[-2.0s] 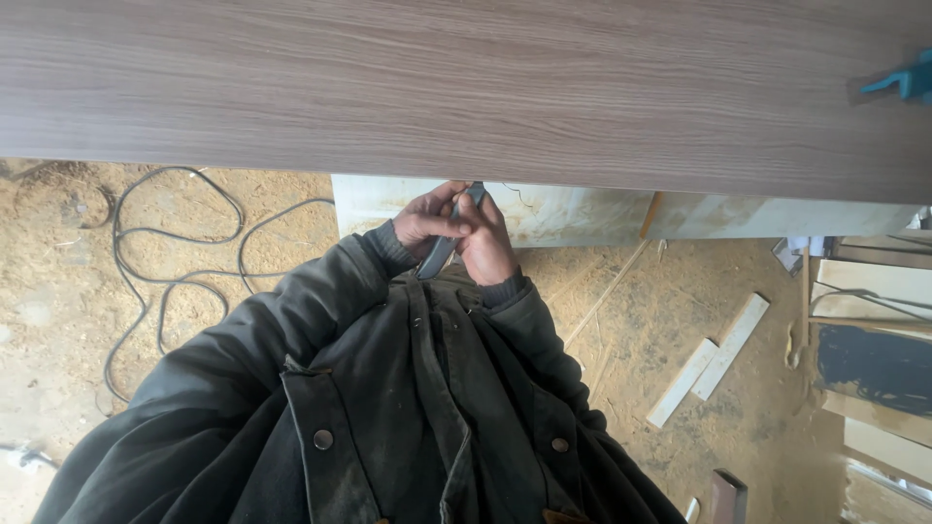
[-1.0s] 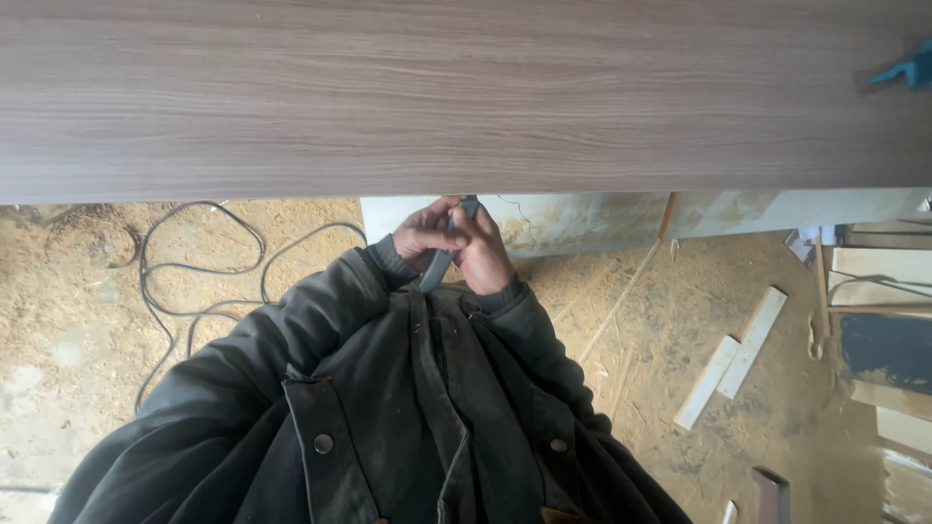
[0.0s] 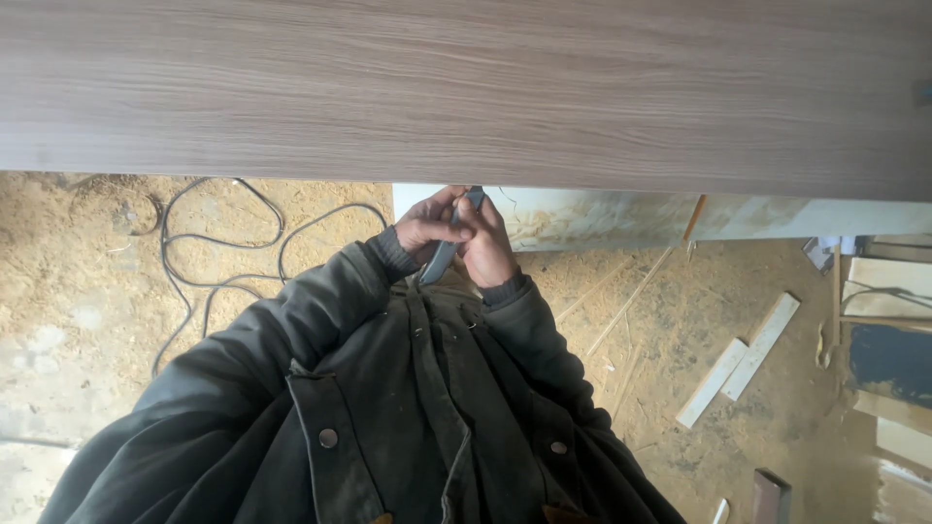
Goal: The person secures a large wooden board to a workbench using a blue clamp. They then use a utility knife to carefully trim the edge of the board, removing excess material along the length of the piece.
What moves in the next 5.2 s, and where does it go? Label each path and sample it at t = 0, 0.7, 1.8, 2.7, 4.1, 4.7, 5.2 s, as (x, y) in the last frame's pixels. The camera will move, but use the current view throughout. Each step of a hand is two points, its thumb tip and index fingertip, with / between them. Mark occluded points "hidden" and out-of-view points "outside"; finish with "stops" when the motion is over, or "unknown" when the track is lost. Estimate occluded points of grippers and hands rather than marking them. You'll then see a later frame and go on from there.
right hand: (466, 200)/(454, 198) (465, 203)/(453, 198) (466, 207)/(452, 207) (466, 209)/(452, 212) (458, 212)/(445, 216) stops

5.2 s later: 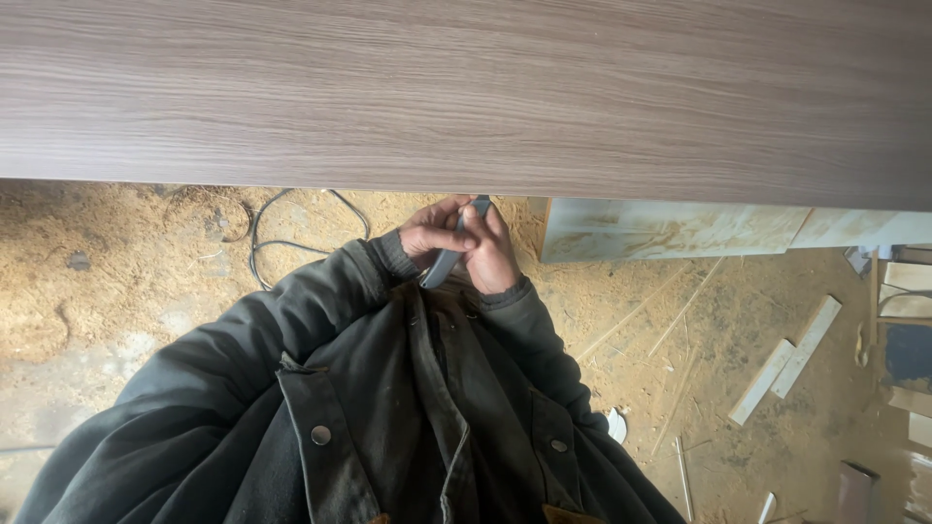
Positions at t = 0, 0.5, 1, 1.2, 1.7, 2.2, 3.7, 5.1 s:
gray utility knife: (457, 243) (459, 244) (459, 245) (457, 245) (456, 240) (445, 239) (431, 241) (414, 242)
left hand: (468, 249)/(488, 202) (468, 249)/(488, 205) (469, 247)/(489, 201) (467, 250)/(488, 204) (469, 244)/(487, 200) (454, 241)/(472, 197) (440, 245)/(456, 199) (425, 247)/(442, 203)
right hand: (472, 208)/(459, 210) (474, 209)/(462, 206) (473, 208)/(459, 211) (471, 210)/(459, 210) (468, 205)/(456, 202) (457, 204)/(446, 202) (443, 204)/(433, 209) (421, 206)/(411, 206)

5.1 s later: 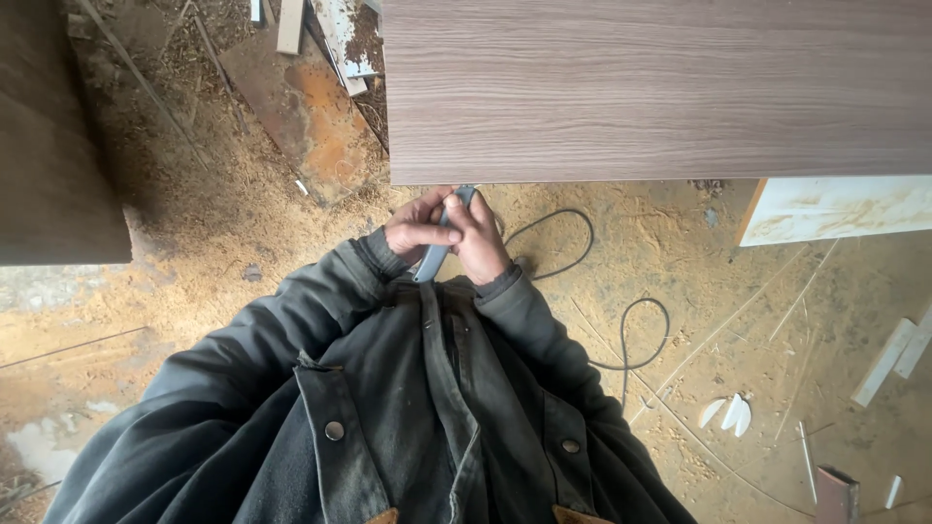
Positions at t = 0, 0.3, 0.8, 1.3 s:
gray utility knife: (444, 234) (446, 237) (438, 235) (472, 207)
left hand: (455, 240)/(474, 196) (458, 237)/(472, 191) (452, 230)/(462, 185) (482, 133)/(482, 122)
right hand: (453, 198)/(443, 198) (456, 194)/(444, 195) (448, 192)/(436, 191) (475, 172)/(459, 172)

